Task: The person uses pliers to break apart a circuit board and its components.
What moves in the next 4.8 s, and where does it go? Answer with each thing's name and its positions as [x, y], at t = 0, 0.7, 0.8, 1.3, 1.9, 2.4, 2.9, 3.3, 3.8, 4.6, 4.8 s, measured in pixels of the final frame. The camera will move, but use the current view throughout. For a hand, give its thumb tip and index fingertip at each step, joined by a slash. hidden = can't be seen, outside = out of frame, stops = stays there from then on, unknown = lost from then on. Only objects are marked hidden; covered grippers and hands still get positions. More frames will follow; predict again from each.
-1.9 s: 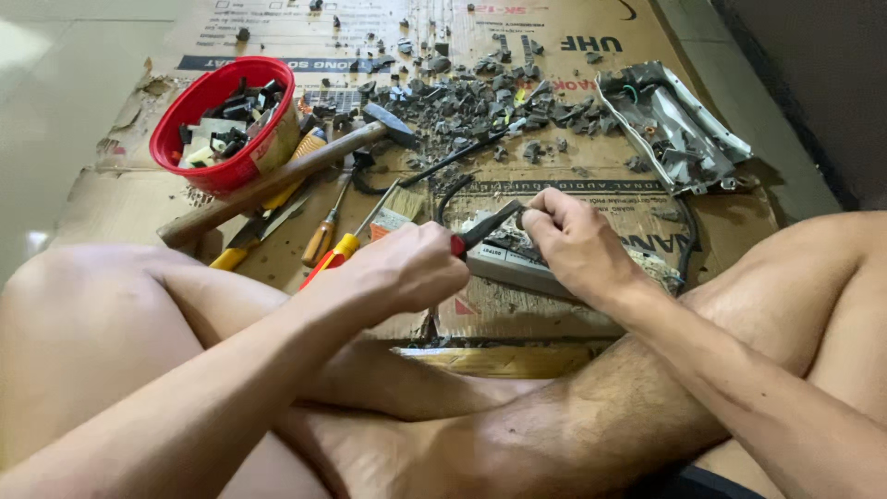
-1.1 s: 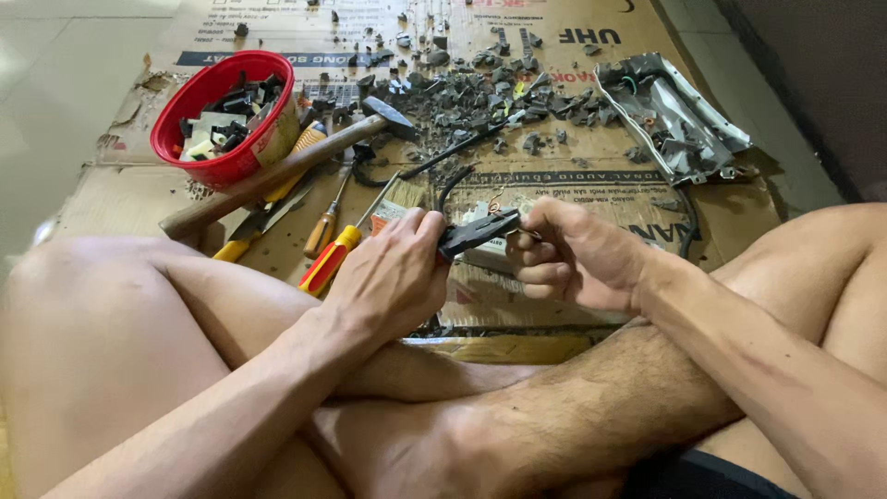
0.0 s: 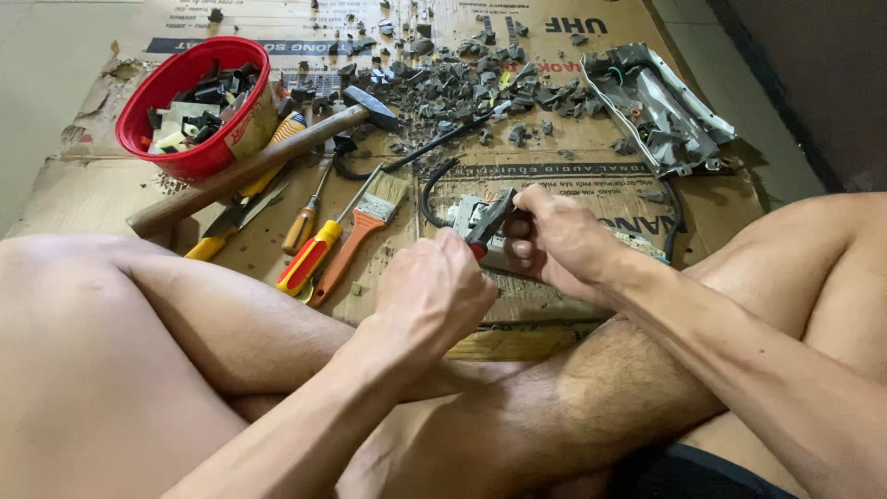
red and black pliers: [478, 241] [470, 216] [480, 237] [476, 215] [483, 234] [486, 257] [458, 224] [464, 274] [460, 256] [483, 230] [477, 220]
small circuit board fragment: [517, 202] [514, 176] [521, 195] [521, 175] hidden hidden [507, 187] [501, 174] [492, 157] [523, 175] [517, 177]
left hand: [458, 268]/[453, 269] [448, 244]/[439, 245] [465, 260]/[455, 270] [455, 234]/[450, 239] [483, 270]/[471, 286] [533, 251]/[525, 259] [450, 250]/[438, 246] [495, 257]/[496, 266] [513, 227]/[482, 243] [470, 270]/[465, 277] [465, 259]/[458, 252]
right hand: [513, 201]/[504, 211] [515, 172]/[502, 193] [521, 172]/[503, 201] [525, 149]/[512, 190] [536, 175]/[525, 214] [539, 154]/[527, 190] [509, 180]/[488, 199] [497, 186]/[502, 203] [507, 161]/[499, 179] [527, 163]/[522, 194] [518, 159]/[518, 203]

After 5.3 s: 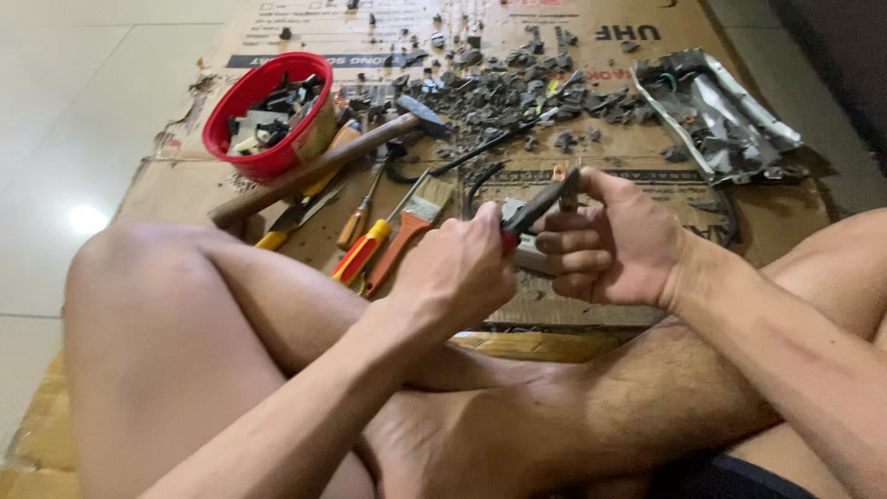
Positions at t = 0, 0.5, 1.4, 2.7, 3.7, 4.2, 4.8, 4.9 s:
red and black pliers: [514, 231] [486, 227] [479, 220] [500, 251] [499, 230] [534, 260] [561, 266] [538, 261]
small circuit board fragment: [572, 184] [549, 190] [541, 175] [555, 159] [555, 172] [570, 159] [598, 166] [579, 167]
left hand: [493, 251]/[491, 246] [488, 255]/[479, 264] [475, 246]/[460, 232] [551, 232]/[543, 262] [530, 254]/[501, 270] [592, 235]/[569, 262] [621, 248]/[600, 278] [593, 253]/[567, 283]
right hand: [555, 173]/[600, 216] [534, 186]/[532, 209] [539, 182]/[527, 190] [561, 157]/[555, 181] [564, 178]/[549, 203] [595, 144]/[534, 187] [601, 179]/[563, 188] [608, 167]/[565, 193]

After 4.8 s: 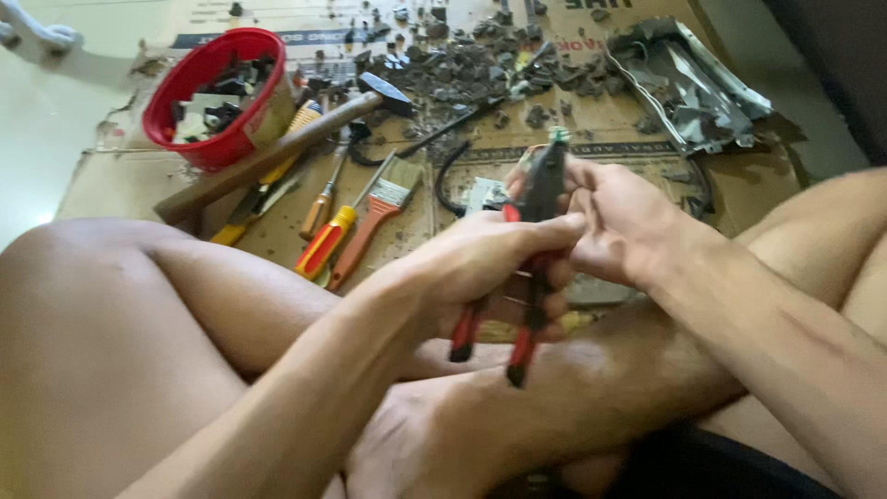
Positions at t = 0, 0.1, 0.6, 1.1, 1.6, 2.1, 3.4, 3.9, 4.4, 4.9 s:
red and black pliers: [525, 244] [501, 240] [480, 229] [496, 230] [486, 230] [480, 238] [451, 267] [456, 219] [457, 197] [417, 163]
small circuit board fragment: [559, 136] [538, 138] [523, 155] [537, 168] [535, 154] [519, 165] [489, 173] [505, 181] [535, 138] [522, 156]
left hand: [586, 221]/[566, 254] [558, 228]/[533, 261] [512, 248]/[489, 287] [508, 245]/[491, 274] [507, 257]/[496, 291] [499, 265]/[485, 297] [498, 243]/[490, 276] [468, 242]/[461, 255] [430, 217]/[446, 201] [416, 182]/[410, 189]
right hand: [566, 151]/[528, 162] [572, 137]/[530, 168] [514, 145]/[525, 168] [556, 152]/[545, 180] [542, 139]/[522, 172] [519, 155]/[525, 175] [498, 179]/[484, 177] [501, 156]/[485, 177] [545, 122]/[529, 143] [531, 154]/[521, 156]

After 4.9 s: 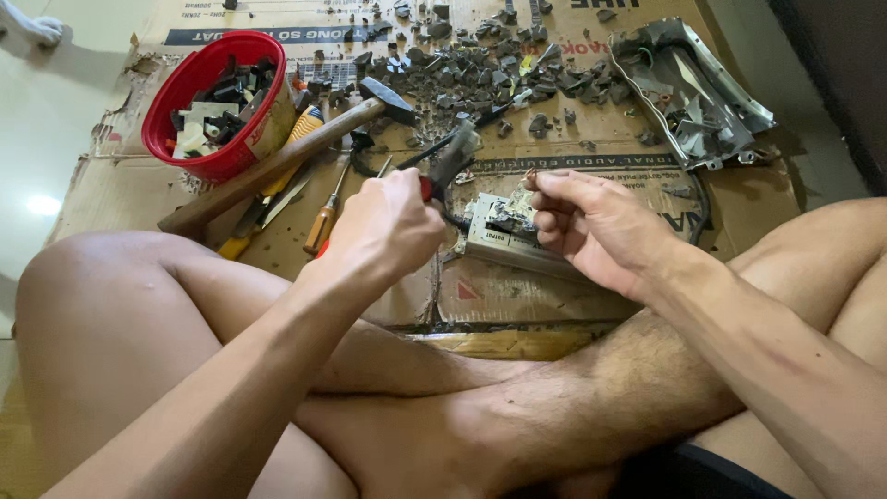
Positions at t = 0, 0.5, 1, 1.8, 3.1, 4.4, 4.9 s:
small circuit board fragment: [531, 180] [488, 220] hidden hidden hidden hidden hidden
long circuit board: [524, 211] [524, 211] [524, 211] [524, 211] [524, 211] [568, 229] [598, 182]
orange-handled paintbrush: [380, 221] [380, 221] [380, 221] [380, 221] [380, 221] [323, 204] [338, 225]
left hand: [426, 206]/[420, 209] [476, 212]/[481, 208] [331, 116]/[327, 132] [428, 294]/[421, 282] [452, 271]/[438, 215] [384, 240]/[365, 230] [383, 257]/[368, 250]
right hand: [540, 180]/[530, 180] [500, 206]/[496, 209] [550, 238]/[568, 188] [520, 224]/[527, 180] [512, 236]/[515, 193] [521, 241]/[530, 186] [518, 183]/[560, 167]

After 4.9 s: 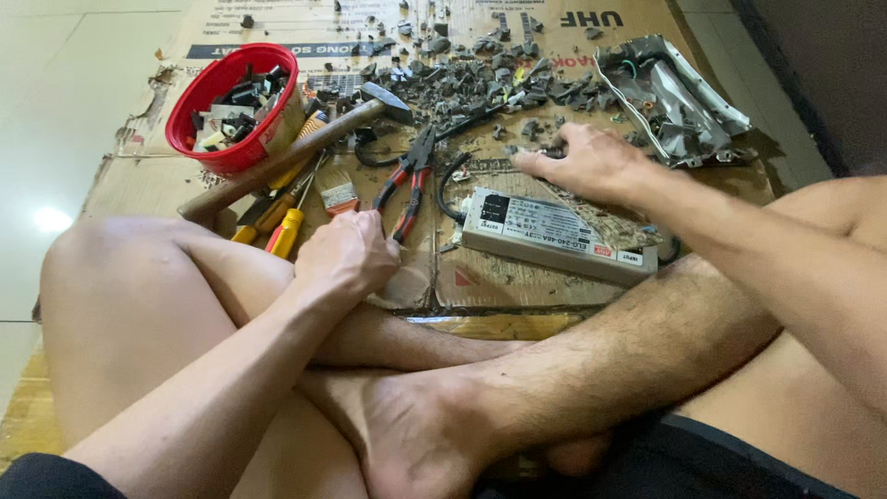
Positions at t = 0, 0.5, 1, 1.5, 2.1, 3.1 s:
long circuit board: [582, 164] [565, 243] [537, 206] [580, 187] [589, 174] [597, 182]
left hand: [385, 240]/[371, 236] [389, 230]/[377, 218] [412, 264]/[418, 209] [409, 258]/[406, 228] [447, 178]/[443, 184] [430, 215]/[428, 221]
right hand: [510, 169]/[550, 158] [502, 203]/[555, 180] [507, 223]/[518, 177] [536, 182]/[566, 158] [538, 190]/[540, 169] [508, 227]/[512, 211]

